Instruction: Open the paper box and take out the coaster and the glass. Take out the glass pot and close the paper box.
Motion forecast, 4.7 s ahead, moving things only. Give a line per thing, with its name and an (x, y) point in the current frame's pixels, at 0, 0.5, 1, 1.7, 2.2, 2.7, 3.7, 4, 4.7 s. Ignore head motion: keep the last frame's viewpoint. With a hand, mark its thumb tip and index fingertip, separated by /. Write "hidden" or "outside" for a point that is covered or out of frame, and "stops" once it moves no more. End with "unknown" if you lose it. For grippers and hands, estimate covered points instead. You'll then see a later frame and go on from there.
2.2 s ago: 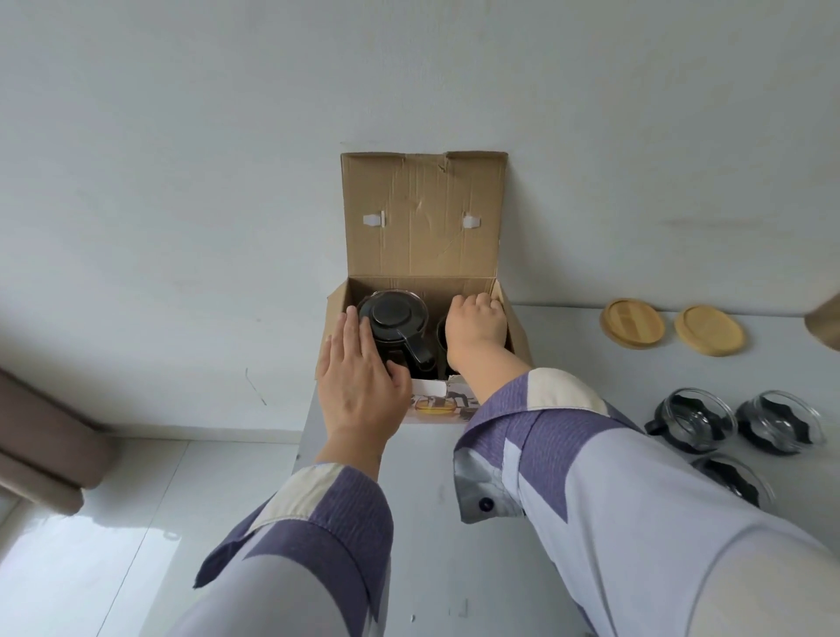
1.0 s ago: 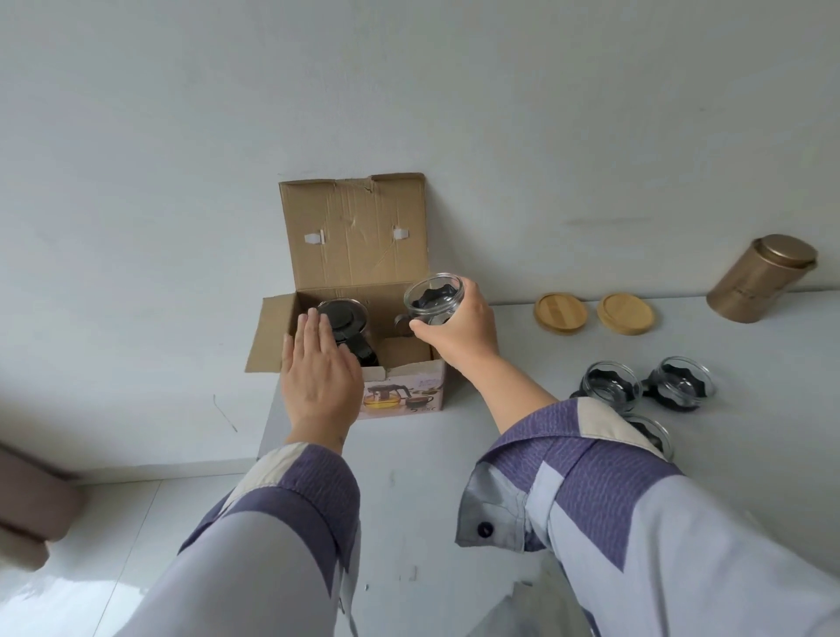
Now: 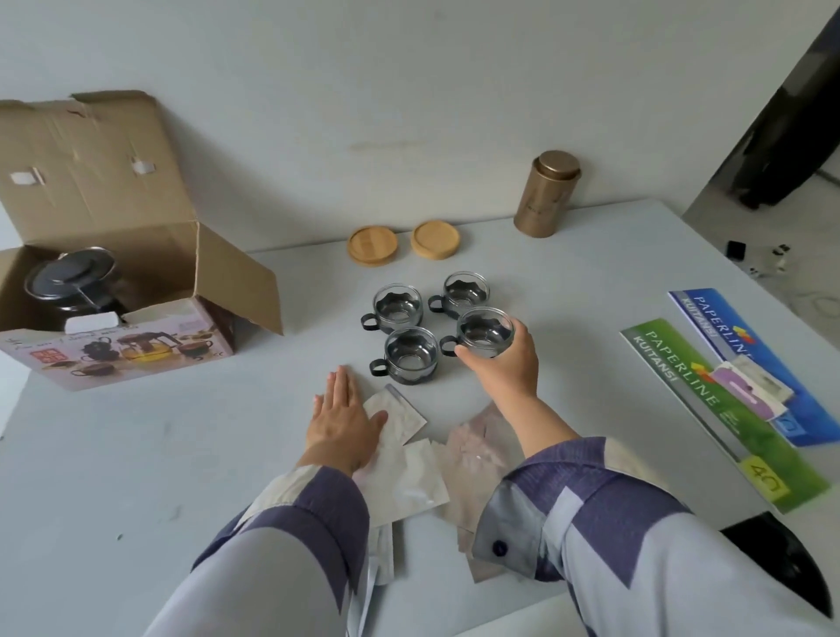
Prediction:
glass teapot with black lid: (76, 286) (76, 286) (76, 286) (76, 286) (65, 284) (64, 267) (262, 226) (278, 251) (247, 247)
left hand: (381, 406)/(347, 367) (380, 405)/(347, 366) (375, 396)/(341, 364) (50, 319)/(46, 288) (11, 321)/outside (13, 320)/outside (10, 322)/outside (11, 321)/outside (6, 319)/outside
right hand: (456, 344)/(500, 318) (459, 357)/(501, 334) (495, 376)/(524, 328) (177, 289)/(175, 259) (80, 298)/(122, 308) (81, 266)/(117, 280) (271, 235)/(294, 251) (286, 256)/(311, 267) (247, 257)/(272, 251)

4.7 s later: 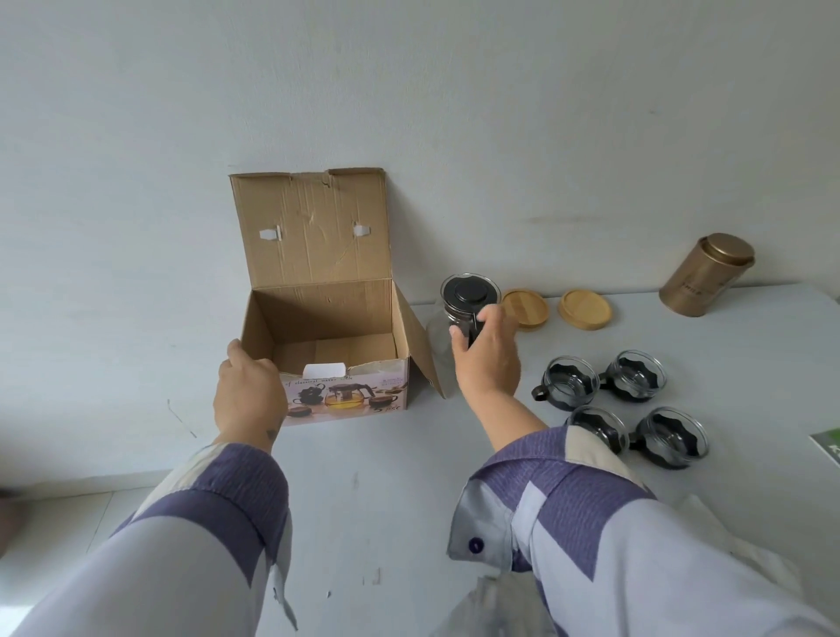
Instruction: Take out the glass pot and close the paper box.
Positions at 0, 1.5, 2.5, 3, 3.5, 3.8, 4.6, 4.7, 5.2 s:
red cardboard box: (328, 348) (289, 357) (290, 353) (310, 351) (318, 349) (317, 350) (307, 350) stops
left hand: (252, 362)/(234, 344) (205, 376)/(187, 351) (219, 361)/(190, 345) (244, 355)/(224, 303) (245, 350)/(239, 323) (243, 352)/(237, 324) (243, 356)/(200, 328) (236, 353)/(193, 323) (206, 368)/(226, 344)
right hand: (455, 324)/(477, 321) (398, 349)/(402, 343) (311, 347)/(306, 327) (325, 354)/(327, 335) (365, 283)/(372, 269) (356, 253)/(386, 242) (369, 333)/(358, 298) (350, 340)/(358, 302) (376, 344)/(369, 319)

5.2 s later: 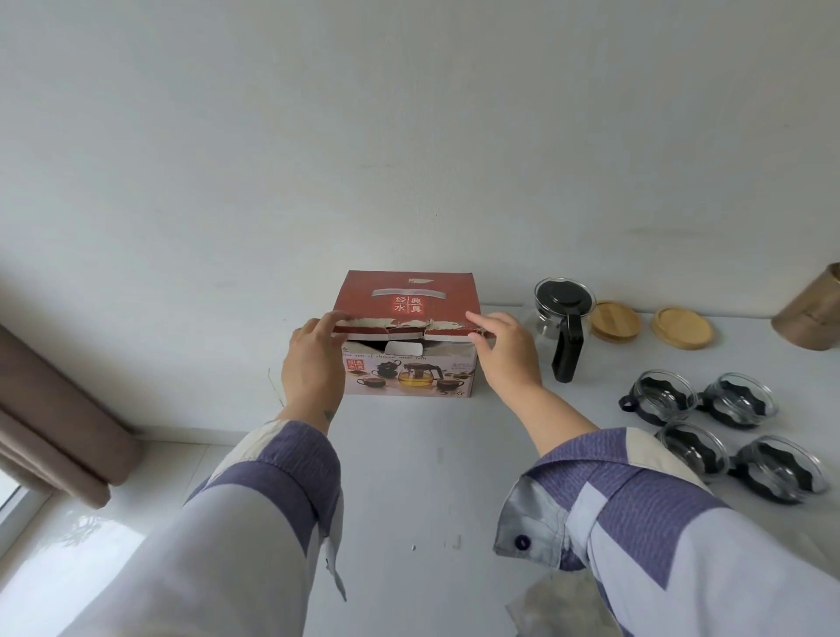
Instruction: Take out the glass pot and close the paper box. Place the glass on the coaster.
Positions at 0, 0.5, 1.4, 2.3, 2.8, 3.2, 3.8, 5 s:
red cardboard box: (408, 332) (408, 332) (407, 334) (410, 323) (410, 305) stops
left hand: (331, 333)/(347, 315) (335, 327)/(344, 317) (346, 340)/(345, 326) (340, 336)/(348, 317) (346, 307)/(351, 294) (389, 328)/(396, 296) (584, 416)/(563, 386) (599, 418)/(561, 387)
right hand: (476, 330)/(470, 307) (471, 335)/(466, 316) (413, 359)/(412, 355) (458, 342)/(452, 316) (457, 315)/(449, 295) (510, 333)/(480, 301) (662, 352)/(647, 333) (619, 333)/(645, 314)

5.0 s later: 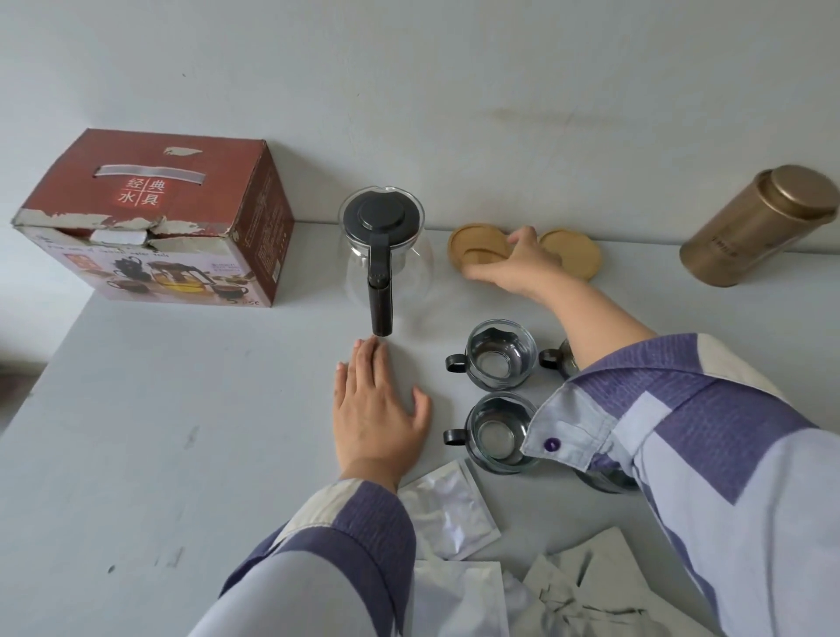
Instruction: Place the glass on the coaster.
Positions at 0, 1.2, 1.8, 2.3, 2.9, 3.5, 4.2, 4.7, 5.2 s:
glass cup with black handle: (500, 432) (500, 432) (504, 434) (505, 434) (534, 343) (488, 236) stops
glass cup with black handle: (500, 355) (500, 355) (500, 355) (500, 355) (500, 355) (500, 355) (500, 355) (498, 358) (501, 326)
round bamboo coaster: (479, 247) (486, 309) stops
left hand: (415, 384)/(379, 342) (415, 394)/(375, 344) (413, 405)/(377, 350) (414, 402)/(378, 349) (415, 401)/(376, 347) (419, 390)/(377, 343) stops
right hand: (464, 269)/(513, 241) (504, 338)/(530, 302) (463, 458)/(542, 442) (470, 445)/(543, 431) (492, 359)/(567, 339) (454, 241)/(512, 235) (498, 257)/(551, 235) (470, 374)/(539, 348) (471, 337)/(530, 316)

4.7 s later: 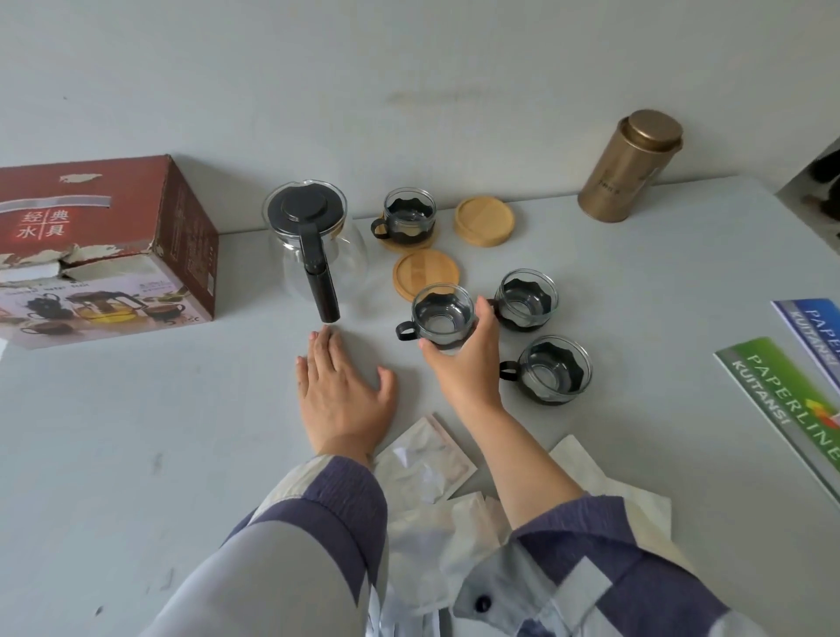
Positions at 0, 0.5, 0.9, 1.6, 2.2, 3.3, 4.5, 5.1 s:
glass cup with black handle: (444, 317) (440, 286) (430, 259) stops
round bamboo coaster: (484, 218) (484, 218) (484, 218) (484, 218) (483, 212) (529, 247) (522, 259) (522, 259)
left hand: (377, 367)/(328, 330) (378, 364)/(330, 327) (377, 363)/(329, 328) (393, 355)/(368, 321) (433, 334)/(398, 302) (438, 335)/(399, 303) (440, 338)/(399, 307) (464, 345)/(435, 309)
right hand: (422, 336)/(478, 300) (415, 301)/(464, 273) (406, 272)/(453, 247) (462, 247)/(490, 199) (464, 233)/(498, 203) (528, 276)/(533, 242) (591, 332)/(559, 295) (534, 404)/(566, 341)

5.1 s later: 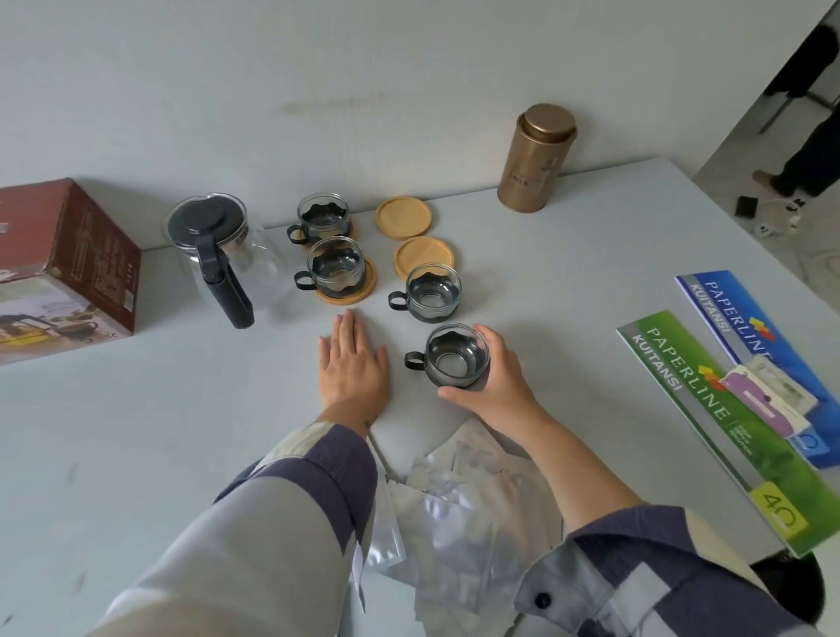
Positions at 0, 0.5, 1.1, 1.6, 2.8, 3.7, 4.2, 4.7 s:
glass cup with black handle: (455, 359) (457, 353) (439, 215) (408, 204) stops
glass cup with black handle: (432, 293) (432, 293) (432, 293) (432, 293) (436, 289) (431, 243) stops
left hand: (377, 341)/(349, 308) (377, 338)/(349, 308) (391, 333)/(368, 304) (392, 337)/(368, 308) (391, 334)/(363, 303) (393, 333)/(365, 304) (394, 334)/(367, 302) (400, 338)/(371, 305)
right hand: (438, 391)/(470, 329) (438, 386)/(463, 334) (421, 243)/(438, 211) (395, 222)/(412, 194) (414, 316)/(448, 278) (412, 269)/(433, 239) (414, 276)/(445, 228) (503, 306)/(498, 273)

